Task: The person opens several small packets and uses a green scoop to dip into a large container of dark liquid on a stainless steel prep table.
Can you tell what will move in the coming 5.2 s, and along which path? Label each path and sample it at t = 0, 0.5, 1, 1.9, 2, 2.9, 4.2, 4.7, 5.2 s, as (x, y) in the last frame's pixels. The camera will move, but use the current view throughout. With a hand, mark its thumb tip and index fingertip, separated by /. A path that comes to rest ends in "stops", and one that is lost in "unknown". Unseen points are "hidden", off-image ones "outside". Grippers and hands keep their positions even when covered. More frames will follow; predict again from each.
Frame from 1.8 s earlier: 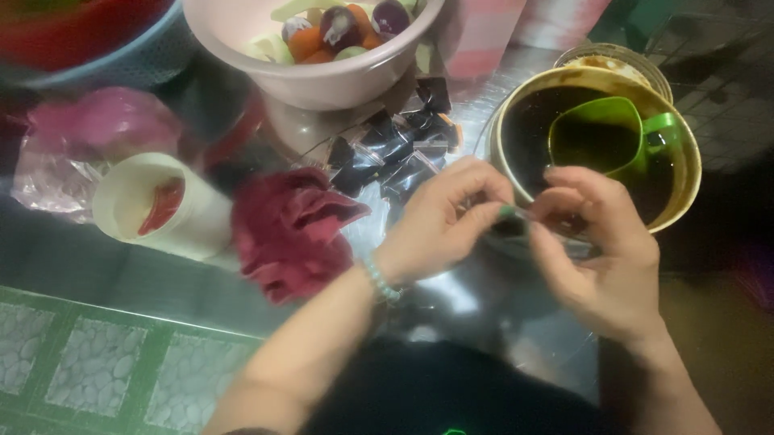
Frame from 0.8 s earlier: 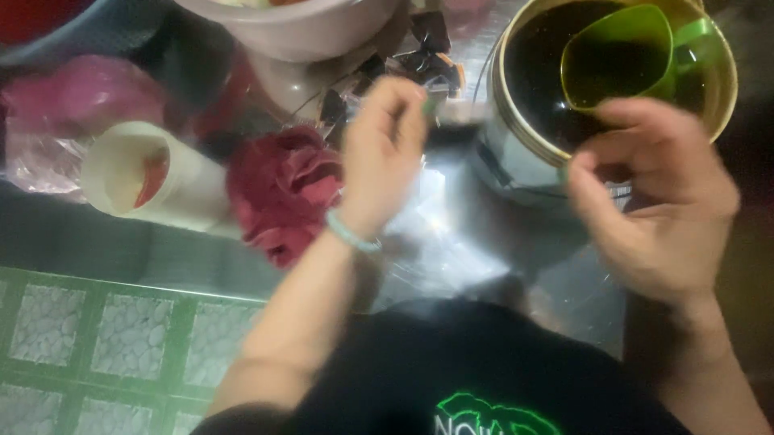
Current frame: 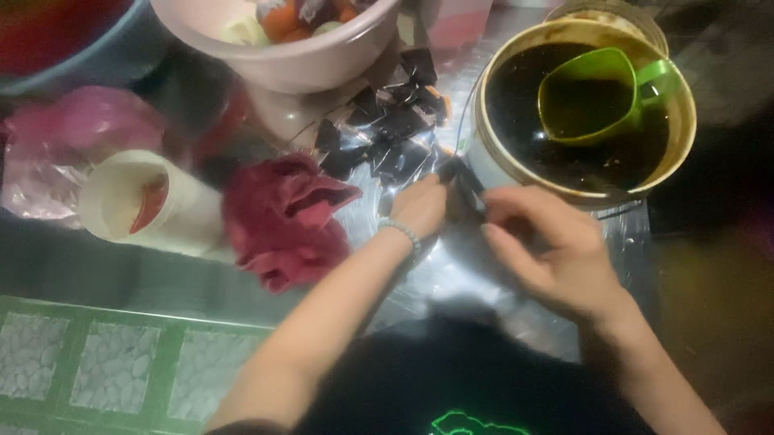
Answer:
green plastic scoop: (589, 97) (589, 97) (589, 97) (589, 97) (589, 97) (589, 97) (587, 98) (576, 83) (602, 76)
small clear zip packet: hidden (452, 213) (446, 214) (462, 226) (462, 227) (480, 223) (481, 171) (494, 162) (511, 162)
left hand: (438, 206)/(439, 201) (436, 216)/(433, 199) (453, 225)/(443, 192) (461, 216)/(461, 210) (461, 218)/(457, 215) (447, 248)/(483, 212) (472, 184)/(470, 170) (486, 169)/(483, 160) (500, 171)/(497, 156)
right hand: (493, 230)/(493, 194) (472, 237)/(465, 209) (470, 217)/(467, 196) (477, 227)/(468, 206) (472, 228)/(462, 206) (481, 226)/(479, 203) (604, 102)/(615, 74) (629, 94)/(636, 93) (696, 88)/(706, 70)

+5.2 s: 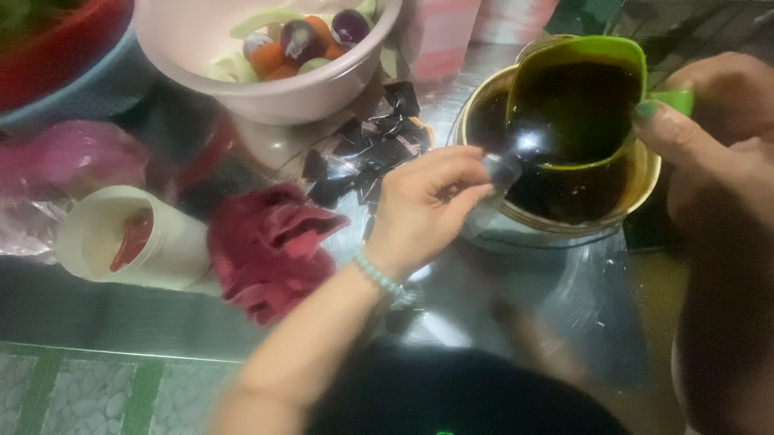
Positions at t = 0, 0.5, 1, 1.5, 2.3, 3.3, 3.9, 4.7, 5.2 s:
green plastic scoop: (576, 103) (600, 89) (576, 122) stops
small clear zip packet: (496, 181) (488, 196) (485, 192) (493, 195) (484, 226) (490, 243) (464, 218) (434, 166) (434, 166)
dark red cloth: (271, 250) (271, 250) (271, 250) (271, 250) (271, 250) (271, 250) (271, 250) (271, 250) (277, 235)
left hand: (486, 190)/(482, 176) (480, 192)/(479, 179) (481, 192)/(474, 179) (485, 199)/(481, 187) (473, 213)/(475, 206) (489, 216)/(473, 216) (446, 182)/(439, 187) (440, 253)/(438, 247) (429, 252)/(431, 221)
right hand: (658, 115)/(666, 99) (661, 122)/(651, 112) (642, 125)/(639, 125) (493, 231)/(496, 194) (513, 233)/(530, 194) (510, 243)/(527, 205) (519, 244)/(559, 196) (502, 262)/(497, 217) (326, 258)/(298, 218)

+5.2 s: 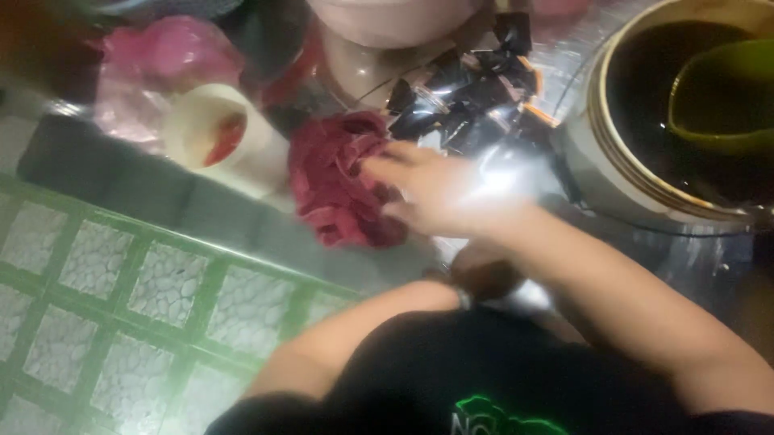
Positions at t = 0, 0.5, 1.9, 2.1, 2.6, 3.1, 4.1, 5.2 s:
green plastic scoop: (726, 94) (726, 94) (726, 94) (726, 94) (726, 94) (726, 94) (726, 94) (715, 81)
small clear zip packet: hidden hidden (493, 223) (495, 225) (496, 223) (506, 208) (548, 165) (606, 141)
left hand: (496, 224)/(505, 190) (453, 217)/(456, 192) (497, 200)/(496, 194) (498, 200)/(499, 196) (496, 197)/(499, 194) (502, 213)/(501, 212) (536, 195)/(534, 178) (595, 154)/(585, 142)
right hand: (389, 211)/(367, 165) (373, 195)/(368, 190) (511, 216)/(504, 188) (518, 215)/(508, 194) (523, 211)/(507, 196) (519, 196)/(523, 179) (698, 221)/(704, 167) outside

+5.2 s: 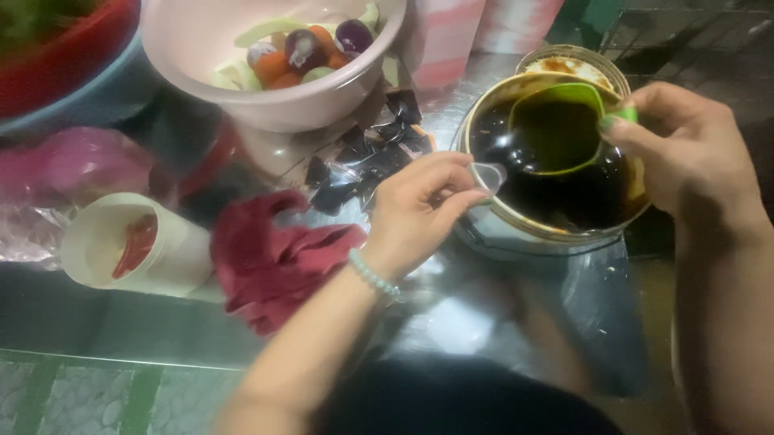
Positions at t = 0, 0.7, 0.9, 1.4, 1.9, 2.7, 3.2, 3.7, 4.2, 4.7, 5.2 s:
green plastic scoop: (556, 128) (587, 107) (595, 101) (638, 90) (565, 145) (577, 134) stops
small clear zip packet: (486, 184) (495, 192) (495, 202) (490, 202) (491, 203) (495, 222) (503, 234) (486, 234) (440, 191) (368, 206) (368, 206)
left hand: (481, 195)/(472, 186) (491, 197)/(483, 180) (492, 198)/(482, 184) (493, 196)/(478, 185) (497, 196)/(479, 190) (476, 210)/(486, 199) (492, 221)/(501, 211) (482, 206)/(483, 206) (404, 159)/(411, 156) (444, 253)/(442, 238) (440, 249)/(438, 241)
right hand: (611, 128)/(617, 130) (663, 129)/(678, 104) (665, 117)/(684, 102) (677, 113)/(659, 131) (568, 179)/(594, 130) (535, 229)/(547, 184) (520, 229)/(539, 184) (494, 221)/(522, 169) (531, 227)/(564, 179) (552, 232)/(574, 195) (486, 274)/(483, 236)

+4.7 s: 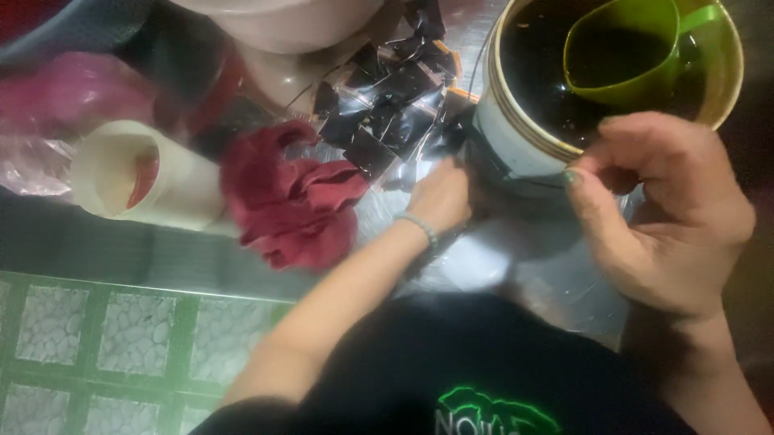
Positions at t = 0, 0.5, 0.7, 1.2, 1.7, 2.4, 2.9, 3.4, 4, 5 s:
small clear zip packet: hidden (466, 211) (450, 197) (459, 184) (458, 179) (458, 178) (470, 185) (452, 182) (450, 187) (472, 135)
left hand: (462, 199)/(460, 183) (455, 194)/(452, 186) (453, 191)/(453, 180) (450, 163)/(459, 161) (453, 173)/(462, 166) (455, 168)/(465, 163) (459, 170)/(470, 163) (459, 188)/(462, 188) (455, 201)/(454, 207) (467, 161)/(456, 146)
right hand: (583, 170)/(616, 120) (501, 221)/(500, 178) (493, 209)/(479, 178) (479, 202)/(470, 167) (488, 193)/(476, 165) (486, 189)/(470, 164) (488, 180)/(470, 165) (472, 200)/(467, 177) (468, 183)/(469, 164) (719, 82)/(727, 34)

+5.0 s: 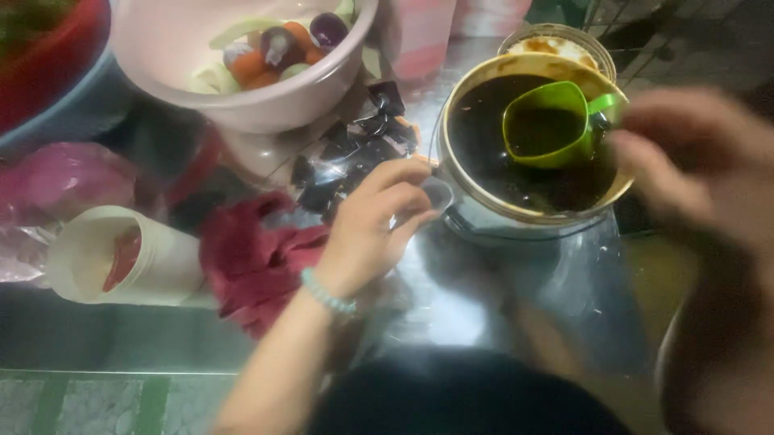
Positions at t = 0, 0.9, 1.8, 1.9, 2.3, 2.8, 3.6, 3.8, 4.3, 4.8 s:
green plastic scoop: (548, 124) (539, 112) (549, 101) (546, 102) (558, 98) (575, 89) (536, 127) stops
small clear zip packet: (434, 197) (467, 177) (478, 180) (479, 181) (471, 196) (471, 195) (477, 193) (481, 197) (481, 207) (482, 223)
left hand: (432, 219)/(422, 207) (464, 192)/(459, 182) (476, 191)/(463, 179) (474, 190)/(465, 179) (472, 192)/(463, 180) (470, 189)/(461, 178) (477, 198)/(472, 187) (451, 188)/(464, 159) (463, 195)/(470, 189) (475, 205)/(477, 196)
right hand: (614, 154)/(613, 120) (596, 110)/(599, 102) (637, 114)/(630, 106) (631, 117)/(636, 120) (636, 111)/(637, 89) (664, 92)/(648, 104) (486, 222)/(485, 192) (509, 211)/(501, 188) (513, 205)/(531, 161) (507, 217)/(518, 165)

